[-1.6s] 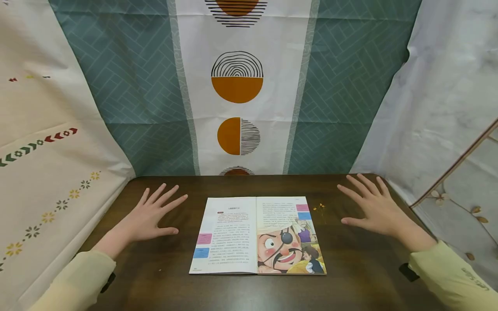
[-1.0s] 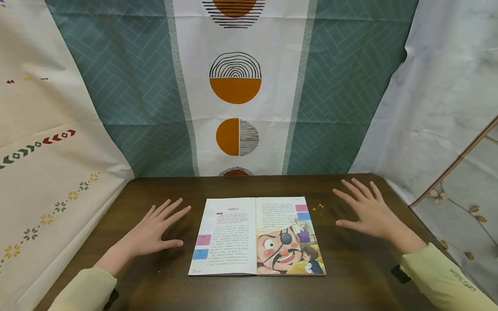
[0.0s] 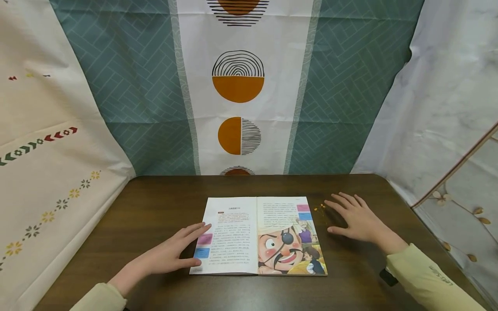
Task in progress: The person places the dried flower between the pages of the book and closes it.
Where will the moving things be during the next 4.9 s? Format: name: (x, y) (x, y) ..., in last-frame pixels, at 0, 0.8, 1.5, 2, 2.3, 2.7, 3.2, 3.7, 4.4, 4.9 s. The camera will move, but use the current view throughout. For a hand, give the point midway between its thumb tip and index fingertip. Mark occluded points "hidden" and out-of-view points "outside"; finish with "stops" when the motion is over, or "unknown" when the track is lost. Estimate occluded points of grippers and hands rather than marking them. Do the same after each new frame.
left hand: (203, 245) (205, 256) (205, 256) unknown

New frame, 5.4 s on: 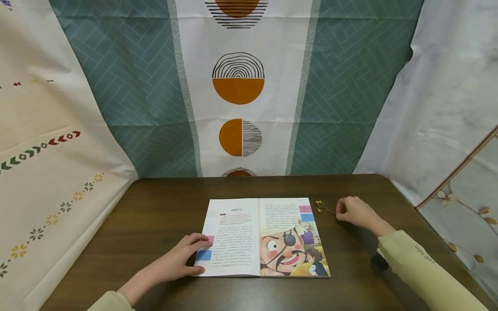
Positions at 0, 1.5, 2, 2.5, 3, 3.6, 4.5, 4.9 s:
dried yellow flower sprig: (324, 207) (304, 207) (293, 209) (283, 214) (276, 219) stops
right hand: (336, 216) (317, 214) (305, 218) (295, 223) (287, 228) stops

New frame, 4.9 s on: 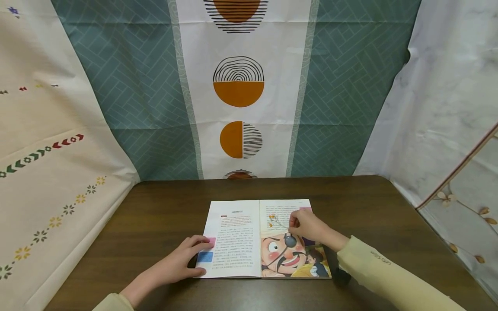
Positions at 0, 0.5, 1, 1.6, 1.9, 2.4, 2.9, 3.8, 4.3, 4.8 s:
left hand: (208, 260) (208, 260) (208, 260) (209, 259) (209, 259) (208, 259) (208, 259) (205, 246) (204, 241) (202, 238)
right hand: (287, 231) (290, 233) (299, 237) (308, 243) (315, 248) (318, 253) stops

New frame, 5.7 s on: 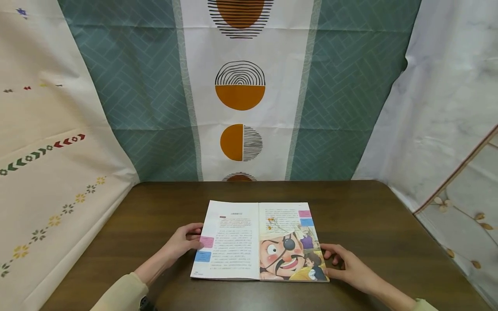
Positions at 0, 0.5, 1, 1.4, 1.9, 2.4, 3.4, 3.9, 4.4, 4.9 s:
illustrated children's book: (259, 241) (260, 240) (260, 239) (264, 239) (271, 238) (275, 238) (287, 240) stops
left hand: (202, 236) (201, 228) (206, 216) (220, 207) (237, 203) (241, 203) (266, 204) (297, 211) (312, 222) (310, 216)

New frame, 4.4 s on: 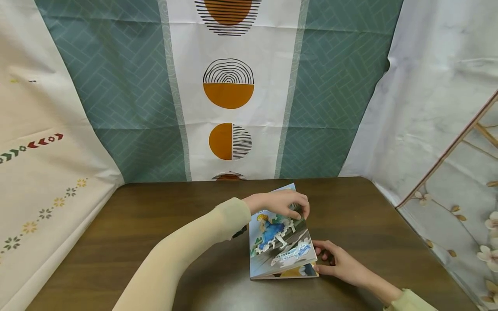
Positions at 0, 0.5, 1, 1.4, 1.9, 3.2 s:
left hand: (302, 220) (300, 213) (301, 215) (293, 214) (280, 211) (236, 226)

